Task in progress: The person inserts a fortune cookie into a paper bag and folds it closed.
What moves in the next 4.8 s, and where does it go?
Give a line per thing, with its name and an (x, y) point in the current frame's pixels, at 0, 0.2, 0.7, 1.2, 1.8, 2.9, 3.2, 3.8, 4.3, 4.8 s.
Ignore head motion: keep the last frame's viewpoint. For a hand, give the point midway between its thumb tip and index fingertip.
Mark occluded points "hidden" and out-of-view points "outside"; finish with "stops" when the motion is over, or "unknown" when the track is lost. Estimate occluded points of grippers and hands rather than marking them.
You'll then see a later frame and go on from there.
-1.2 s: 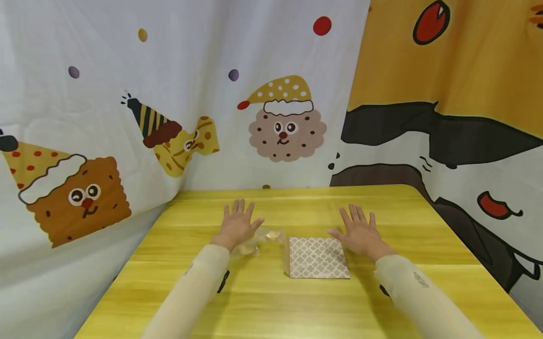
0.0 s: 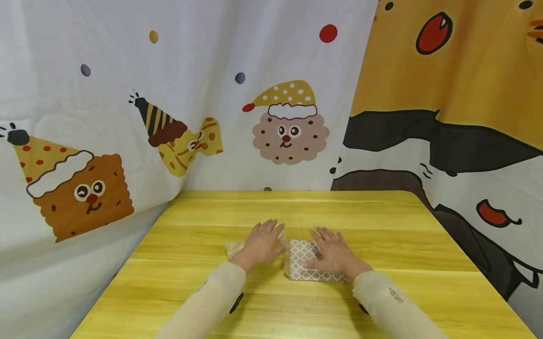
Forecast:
left hand: (287, 236) (290, 241) (292, 252) (291, 263) (289, 261) (288, 268) (285, 270) (291, 264) (294, 260) (291, 258)
right hand: (309, 248) (305, 253) (306, 262) (310, 268) (310, 268) (308, 267) (308, 266) (309, 267) (305, 268) (306, 263)

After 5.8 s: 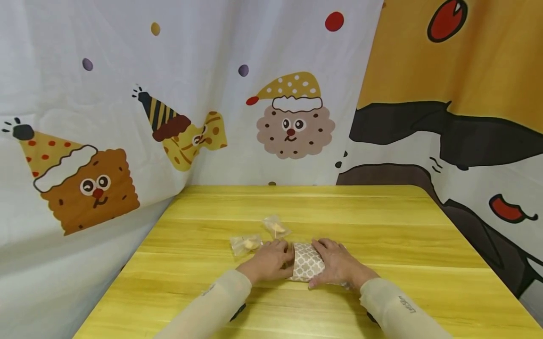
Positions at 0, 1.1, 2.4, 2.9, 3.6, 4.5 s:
fortune cookie in clear wrapper: (249, 245) (254, 243) (260, 245) (289, 253) (290, 256) hidden
left hand: (295, 266) (261, 238) (253, 245) (285, 251) (285, 248) (297, 249)

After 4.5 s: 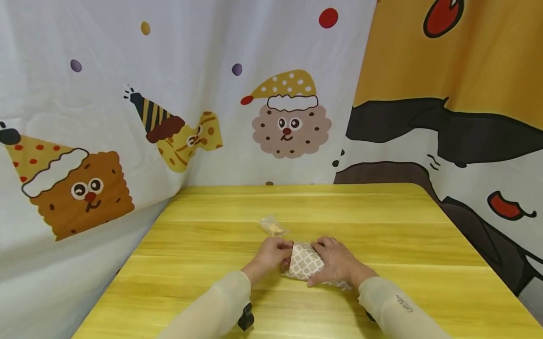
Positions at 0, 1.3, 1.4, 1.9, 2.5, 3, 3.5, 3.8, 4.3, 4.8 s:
patterned paper bag: (316, 264) (316, 263) (315, 264) (314, 264) (315, 263) (315, 263) (311, 231) (300, 211) (297, 232) (294, 233)
fortune cookie in clear wrapper: (274, 227) (271, 245) (271, 248) (286, 254) (287, 255) hidden hidden hidden hidden hidden
left hand: (293, 250) (266, 247) (266, 249) (283, 255) (283, 251) (293, 257) (282, 219) (302, 211) (296, 224) (290, 227)
right hand: (311, 263) (312, 263) (312, 264) (310, 263) (310, 263) (310, 263) (310, 224) (310, 211) (305, 230) (312, 231)

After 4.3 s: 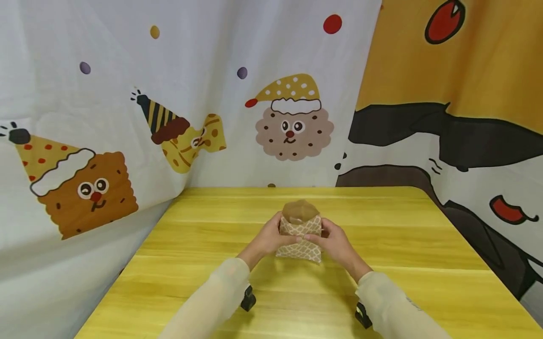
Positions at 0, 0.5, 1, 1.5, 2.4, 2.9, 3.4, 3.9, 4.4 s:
patterned paper bag: (300, 234) (297, 234) (300, 235) (300, 233) (297, 235) (298, 238) (301, 249) stops
left hand: (299, 226) (293, 228) (289, 230) (287, 225) (295, 235) (293, 230) (290, 234) (293, 233) (286, 236)

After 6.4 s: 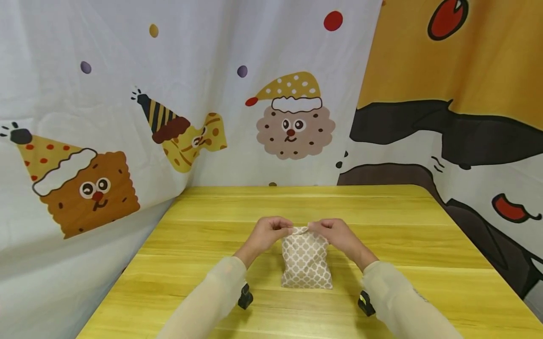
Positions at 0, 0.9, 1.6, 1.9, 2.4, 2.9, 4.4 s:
patterned paper bag: (305, 258) (305, 258) (304, 266) (313, 269) (307, 273) (310, 275) (290, 264)
left hand: (295, 229) (300, 232) (300, 236) (292, 237) (301, 241) (293, 243) (287, 234)
right hand: (313, 227) (309, 232) (305, 235) (314, 239) (307, 239) (311, 242) (324, 238)

